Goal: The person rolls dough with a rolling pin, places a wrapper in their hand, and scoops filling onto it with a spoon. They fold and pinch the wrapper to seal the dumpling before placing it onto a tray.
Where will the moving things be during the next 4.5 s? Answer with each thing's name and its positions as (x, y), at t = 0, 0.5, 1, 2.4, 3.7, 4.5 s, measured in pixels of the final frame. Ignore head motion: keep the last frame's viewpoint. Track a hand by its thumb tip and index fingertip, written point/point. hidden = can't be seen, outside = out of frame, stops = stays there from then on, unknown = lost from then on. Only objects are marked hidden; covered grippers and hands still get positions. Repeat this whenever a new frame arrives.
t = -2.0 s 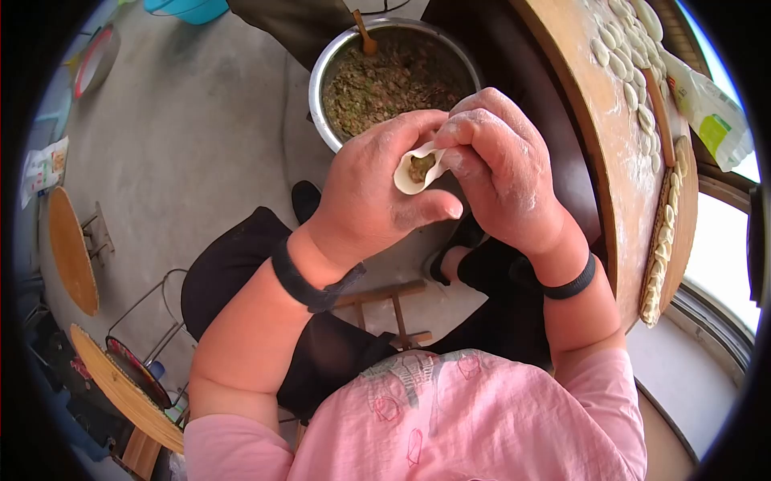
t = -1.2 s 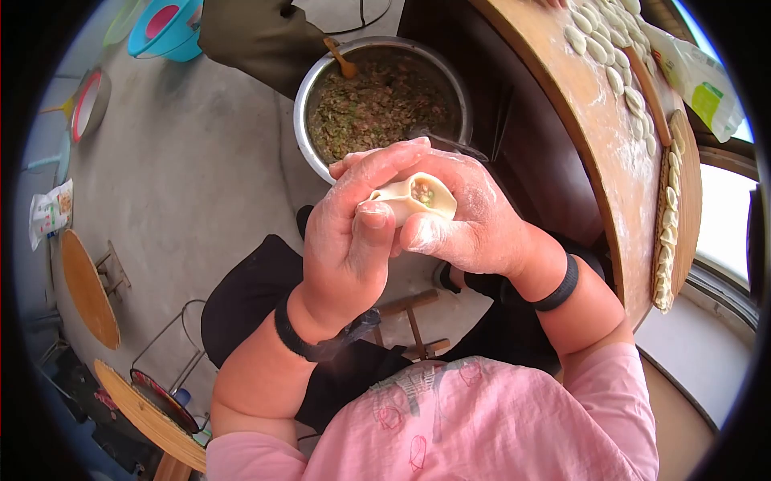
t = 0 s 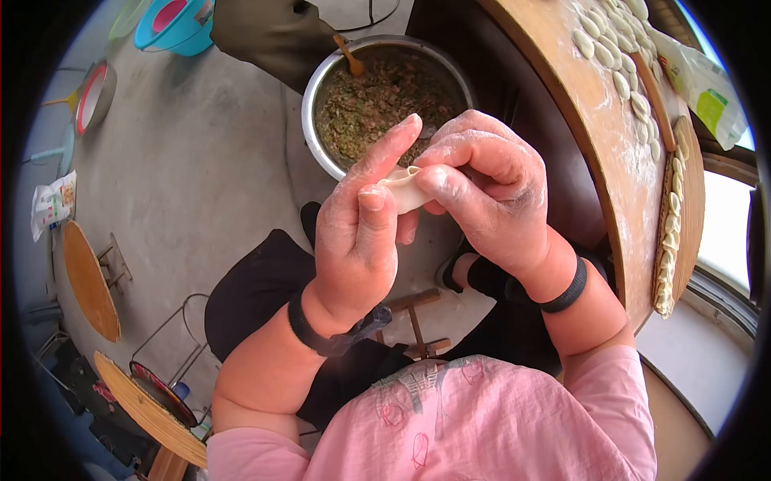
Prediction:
filled dumpling: (405, 190) (404, 182) (422, 206) (408, 188) (679, 322) (674, 312)
left hand: (377, 188)/(406, 125) (371, 168)/(405, 120) (395, 152)/(454, 160) (284, 158)/(421, 116) (491, 157)/(498, 178) (494, 154)/(495, 175)
right hand: (418, 179)/(421, 166) (418, 163)/(372, 183) (410, 153)/(403, 212) (427, 190)/(418, 159) (684, 323)/(682, 319) (677, 312)/(677, 308)

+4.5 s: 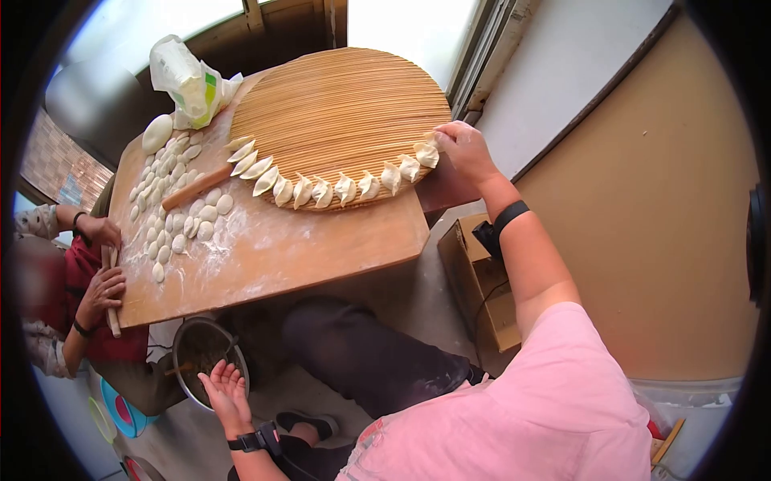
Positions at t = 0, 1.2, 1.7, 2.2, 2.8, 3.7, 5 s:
filled dumpling: (435, 142) (422, 124) stops
reddish wooden rolling pin: (199, 188) (197, 187) (203, 268) (386, 202) (332, 189) (278, 234) (264, 230)
left hand: (199, 372)/(221, 362) (197, 365)/(221, 353) (202, 360)/(222, 349) (195, 352)/(215, 341) (195, 264)/(202, 252) (237, 246)/(237, 238) (223, 258)/(222, 254)
right hand: (437, 136)/(437, 131) (187, 199)/(191, 191) (207, 271)/(206, 265) (375, 197)/(380, 199) (321, 206)/(322, 187) (243, 226)/(230, 200) (225, 221)/(211, 200)

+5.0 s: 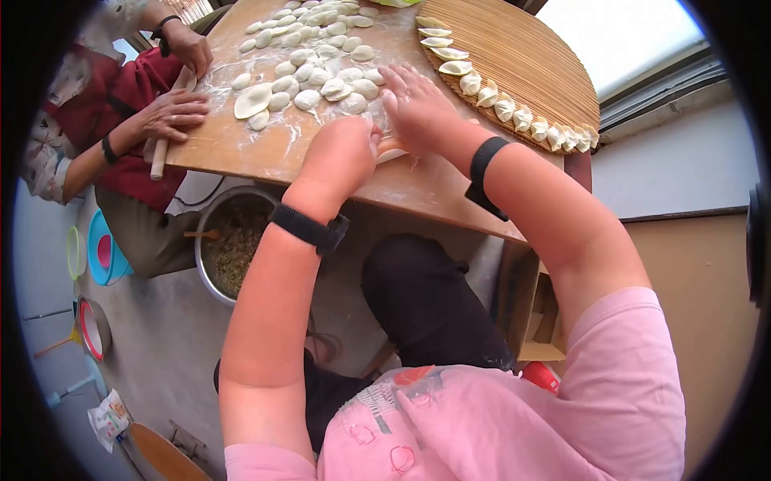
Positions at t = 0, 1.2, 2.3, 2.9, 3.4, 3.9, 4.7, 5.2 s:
reddish wooden rolling pin: (422, 139) (430, 168) (433, 163) (434, 164) (422, 155) (424, 166) (424, 151) (426, 166)
round dough wrapper: (390, 154) (382, 156) (269, 152) stops
round dough wrapper: hidden hidden (355, 102) (347, 123) (375, 143) (377, 154) (384, 147) (385, 153)
left hand: (375, 140)/(372, 136) (378, 148)/(371, 149) (345, 106)/(350, 98) (339, 121)/(335, 118) (369, 133)/(367, 130) (364, 139)/(363, 136) (377, 142)/(372, 138) (378, 141)/(371, 140)
right hand: (388, 106)/(380, 76) (407, 152)/(404, 118) (407, 149)/(399, 115) (404, 149)/(396, 120) (390, 136)/(378, 111) (402, 145)/(390, 110) (397, 129)/(388, 96) (413, 148)/(401, 112)

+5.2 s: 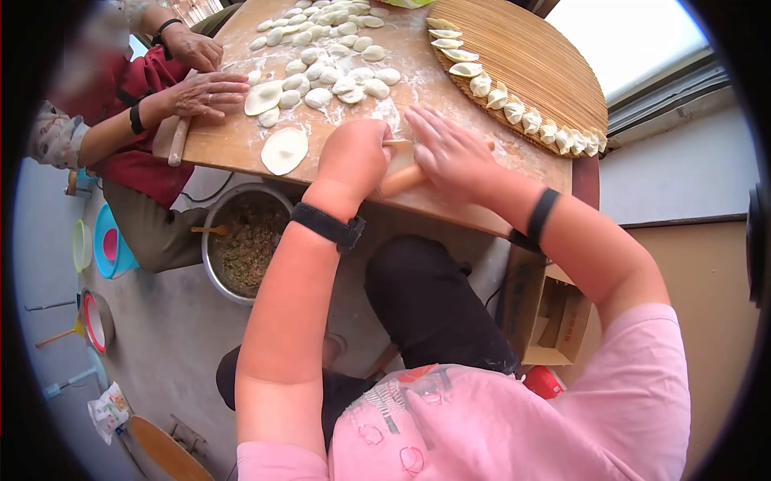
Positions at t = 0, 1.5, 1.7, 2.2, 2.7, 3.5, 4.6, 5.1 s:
reddish wooden rolling pin: (436, 167) (434, 168) (425, 138) (438, 165) (427, 146) (426, 138) (437, 166) (437, 170)
round dough wrapper: (395, 153) (394, 157) (394, 160) (302, 144) stops
round dough wrapper: hidden hidden hidden (321, 98) (380, 136) (395, 156) (401, 150) (395, 149)
left hand: (388, 141)/(381, 139) (381, 146)/(375, 143) (386, 141)/(378, 142) (321, 109)/(323, 99) (376, 134)/(376, 127) (383, 143)/(381, 141) (390, 138)/(385, 134) (386, 138)/(381, 132)
right hand: (423, 148)/(412, 112) (418, 155)/(410, 120) (390, 106)/(385, 77) (420, 151)/(412, 117) (396, 120)/(382, 92) (395, 110)/(382, 82) (420, 145)/(412, 113) (421, 149)/(410, 115)

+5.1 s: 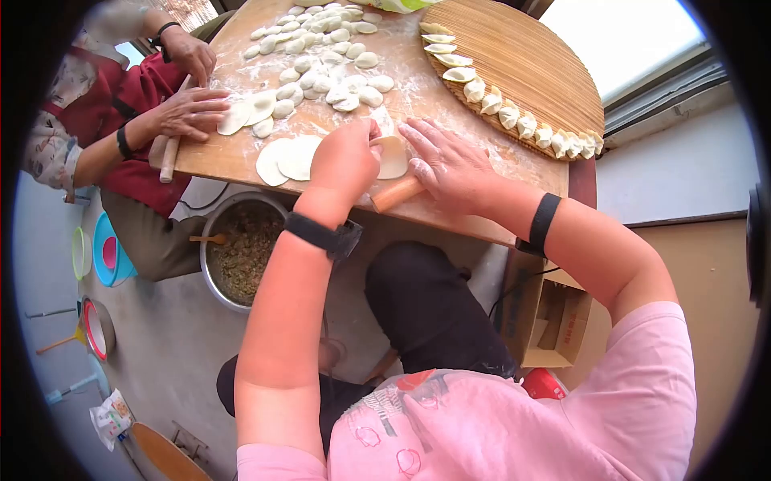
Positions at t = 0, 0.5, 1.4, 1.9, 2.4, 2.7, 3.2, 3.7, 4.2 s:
reddish wooden rolling pin: (431, 178) (430, 176) (432, 174) (434, 173) (429, 167) (427, 133) (431, 145) (440, 159) (432, 171)
round dough wrapper: (389, 158) (389, 160) (339, 148) (311, 143) stops
round dough wrapper: hidden hidden (349, 95) (383, 131) (392, 152) (394, 156) (400, 164) (402, 169) (391, 166)
left hand: (379, 147)/(375, 141) (378, 147)/(373, 148) (339, 107)/(339, 103) (377, 144)/(373, 139) (383, 140)/(378, 137) (393, 147)/(387, 144) (392, 147)/(391, 144) (392, 154)/(387, 150) (385, 160)/(382, 156)
right hand: (415, 157)/(403, 123) (416, 154)/(405, 122) (411, 159)/(403, 123) (415, 154)/(406, 114) (406, 141)/(397, 111) (390, 114)/(385, 90) (395, 115)/(386, 87) (405, 126)/(395, 99) (409, 149)/(397, 118)

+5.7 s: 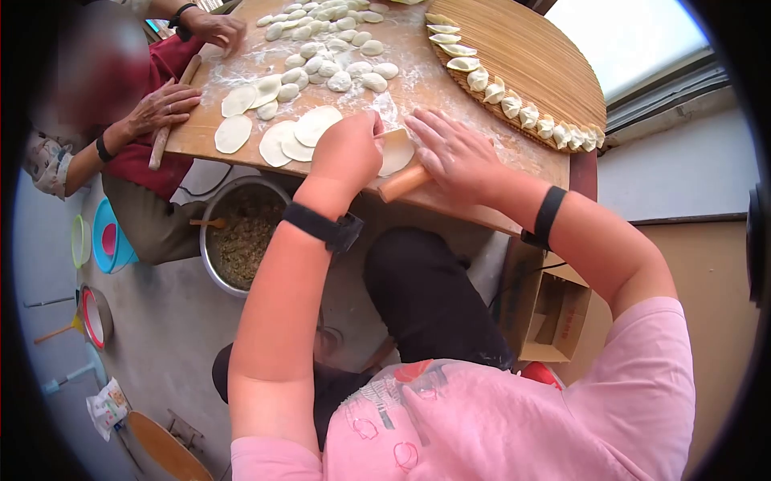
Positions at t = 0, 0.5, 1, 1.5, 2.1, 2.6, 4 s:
reddish wooden rolling pin: (436, 167) (440, 168) (437, 138) (433, 140) (433, 134) (438, 142) (439, 152)
round dough wrapper: (393, 152) (339, 133) (321, 126) stops
round dough wrapper: hidden hidden (391, 128) (401, 153) (402, 155) (403, 156) (399, 140)
left hand: (382, 137)/(376, 136) (324, 108)/(328, 98) (387, 129)/(387, 126) (390, 139)/(387, 138) (391, 136)/(388, 134) (394, 137)/(392, 133) (391, 136)/(388, 126)
right hand: (421, 147)/(409, 115) (429, 152)/(418, 115) (412, 107)/(403, 83) (403, 110)/(394, 87) (402, 101)/(392, 73) (411, 119)/(399, 88) (411, 122)/(400, 92)

